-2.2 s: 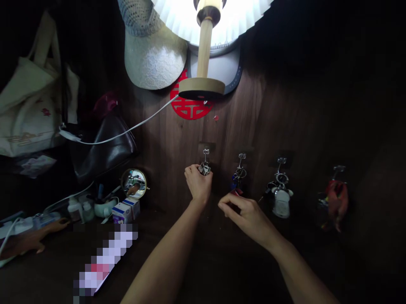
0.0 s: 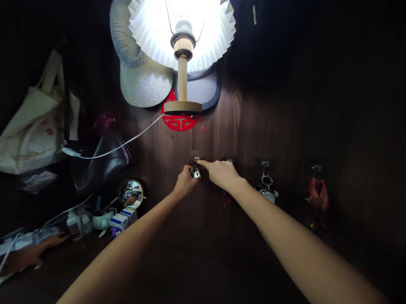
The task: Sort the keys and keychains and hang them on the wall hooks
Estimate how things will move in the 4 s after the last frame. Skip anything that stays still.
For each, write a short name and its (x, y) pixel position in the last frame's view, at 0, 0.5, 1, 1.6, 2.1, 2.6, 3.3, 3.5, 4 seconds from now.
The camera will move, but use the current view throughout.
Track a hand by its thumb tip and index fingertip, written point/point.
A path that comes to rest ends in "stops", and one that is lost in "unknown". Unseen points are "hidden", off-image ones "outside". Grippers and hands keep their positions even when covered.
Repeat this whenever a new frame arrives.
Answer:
bunch of silver keys: (196, 173) (186, 217) (167, 255) (174, 268) (180, 281) stops
keychain with red tag: (225, 198) (225, 198) (225, 198) (229, 188) (232, 184) (239, 196) (206, 296) stops
key with blue fob: (222, 189) (222, 189) (222, 189) (222, 189) (222, 189) (222, 189) (230, 184) (234, 181) hidden
left hand: (199, 176)/(196, 172) (193, 225)/(192, 219) (164, 269)/(172, 248) (230, 195)/(219, 180) (233, 186)/(231, 185) (239, 204)/(237, 201) (234, 187)/(227, 182) (238, 177)/(238, 183) (213, 236)/(209, 238)
right hand: (211, 169)/(199, 161) (214, 172)/(198, 161) (240, 183)/(231, 173) (245, 175)/(234, 164) (244, 172)/(232, 164) (248, 173)/(233, 164) (247, 175)/(233, 164) (246, 176)/(234, 163) (279, 171)/(266, 161)

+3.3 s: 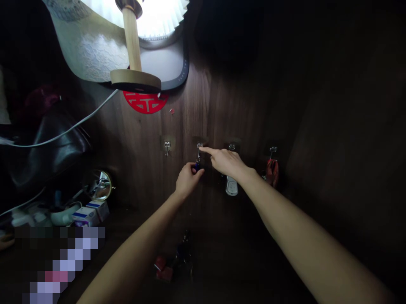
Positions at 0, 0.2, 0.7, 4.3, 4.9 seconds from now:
key with blue fob: (197, 167) (200, 164) hidden (168, 220) (168, 220)
reddish keychain with yellow cords: (271, 172) (271, 172) (271, 172) (277, 185) (283, 179)
left hand: (202, 170)/(197, 166) (205, 160)/(206, 166) (182, 216)/(179, 218) (288, 175)/(286, 177) (290, 168)/(291, 174)
right hand: (213, 157)/(202, 148) (213, 159)/(203, 147) (239, 152)/(230, 144) (293, 173)/(281, 161) unknown

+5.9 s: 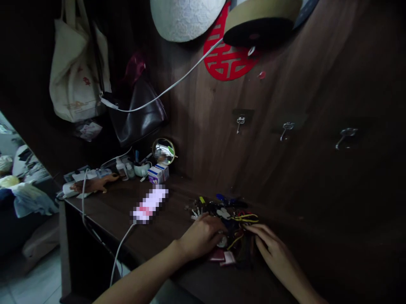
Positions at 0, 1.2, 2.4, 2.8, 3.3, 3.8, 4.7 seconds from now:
small key with yellow-green tag: (202, 201) (202, 201) (202, 201) (202, 201) hidden hidden (230, 154)
reddish keychain with yellow cords: (244, 232) (253, 230) stops
left hand: (224, 236)/(233, 236) (172, 179)/(181, 206) (198, 201)/(203, 195) (191, 203)/(197, 201) (200, 207)/(203, 207) (200, 205)/(201, 206) (192, 192)/(196, 196)
right hand: (256, 236)/(244, 226) (289, 211)/(254, 231) (211, 226)/(205, 220) (221, 219)/(218, 221) (235, 216)/(233, 220) (213, 207)/(209, 208) (236, 149)/(235, 152)

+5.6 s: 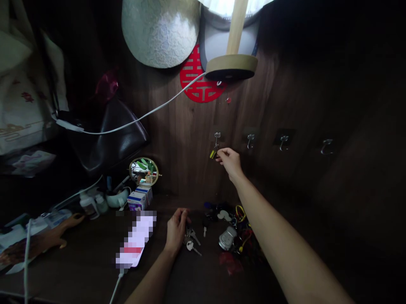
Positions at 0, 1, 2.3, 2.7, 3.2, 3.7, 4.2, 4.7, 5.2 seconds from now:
small key on a ring: hidden hidden hidden (193, 220) (200, 218) (199, 219) (195, 222) (200, 218) (203, 219)
left hand: (187, 210)/(190, 214) (164, 209)/(167, 207) (182, 210)/(182, 211) (191, 213)/(192, 216) (199, 223)/(200, 213) (196, 219)/(198, 220) (193, 220)/(196, 221) (195, 220)/(198, 213) (201, 223)/(203, 220)
right hand: (218, 152)/(217, 153) (201, 233)/(187, 225) (208, 227)/(198, 226) (198, 224)/(195, 218) (206, 219)/(202, 214) (205, 220)/(202, 216) (196, 228)/(196, 227) (204, 220)/(202, 221) (207, 214)/(206, 216)

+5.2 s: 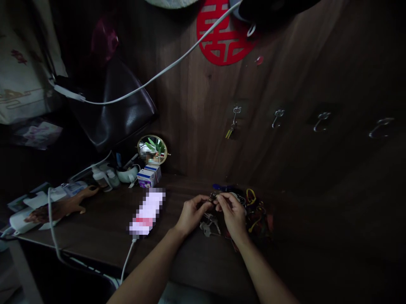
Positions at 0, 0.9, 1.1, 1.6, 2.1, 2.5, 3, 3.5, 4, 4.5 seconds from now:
small key on a ring: (213, 199) (212, 199) (211, 198) (236, 136) (235, 132) stops
left hand: (212, 204)/(213, 201) (209, 198)/(209, 203) (203, 193)/(203, 195) (200, 190)/(200, 191) (199, 190)/(199, 191) (197, 189)/(198, 190) (190, 186)/(191, 186) (178, 185)/(179, 184) (192, 189)/(194, 188) (211, 205)/(209, 197)
right hand: (219, 196)/(217, 197) (219, 198)/(216, 197) (218, 194)/(218, 195) (237, 132)/(236, 136) (235, 125)/(235, 130) (232, 147)/(230, 150) (212, 195)/(209, 198) (197, 204)/(192, 202) (205, 198)/(202, 199) (212, 191)/(211, 193)

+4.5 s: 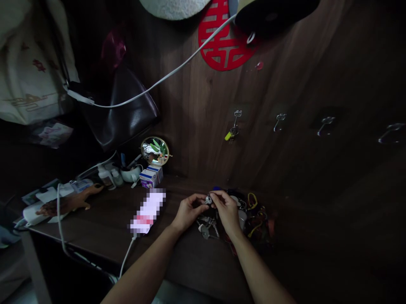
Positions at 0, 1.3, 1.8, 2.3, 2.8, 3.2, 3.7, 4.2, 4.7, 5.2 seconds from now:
small dark key on a ring: (209, 200) (205, 195) (213, 197) (207, 197) (206, 196) (210, 198) (232, 154) (235, 133) stops
left hand: (209, 207)/(208, 199) (204, 197)/(203, 193) (206, 201)/(208, 195) (207, 201)/(209, 200) (204, 199)/(206, 194) (207, 202)/(208, 196) (207, 199)/(208, 198) stops
right hand: (211, 193)/(210, 195) (209, 197)/(208, 197) (215, 193)/(215, 195) (212, 194)/(211, 195) (211, 195)/(210, 195) (213, 193)/(213, 196) (237, 151)/(236, 155) (239, 126)/(239, 128) (235, 135)/(237, 138) (223, 180)/(225, 184)

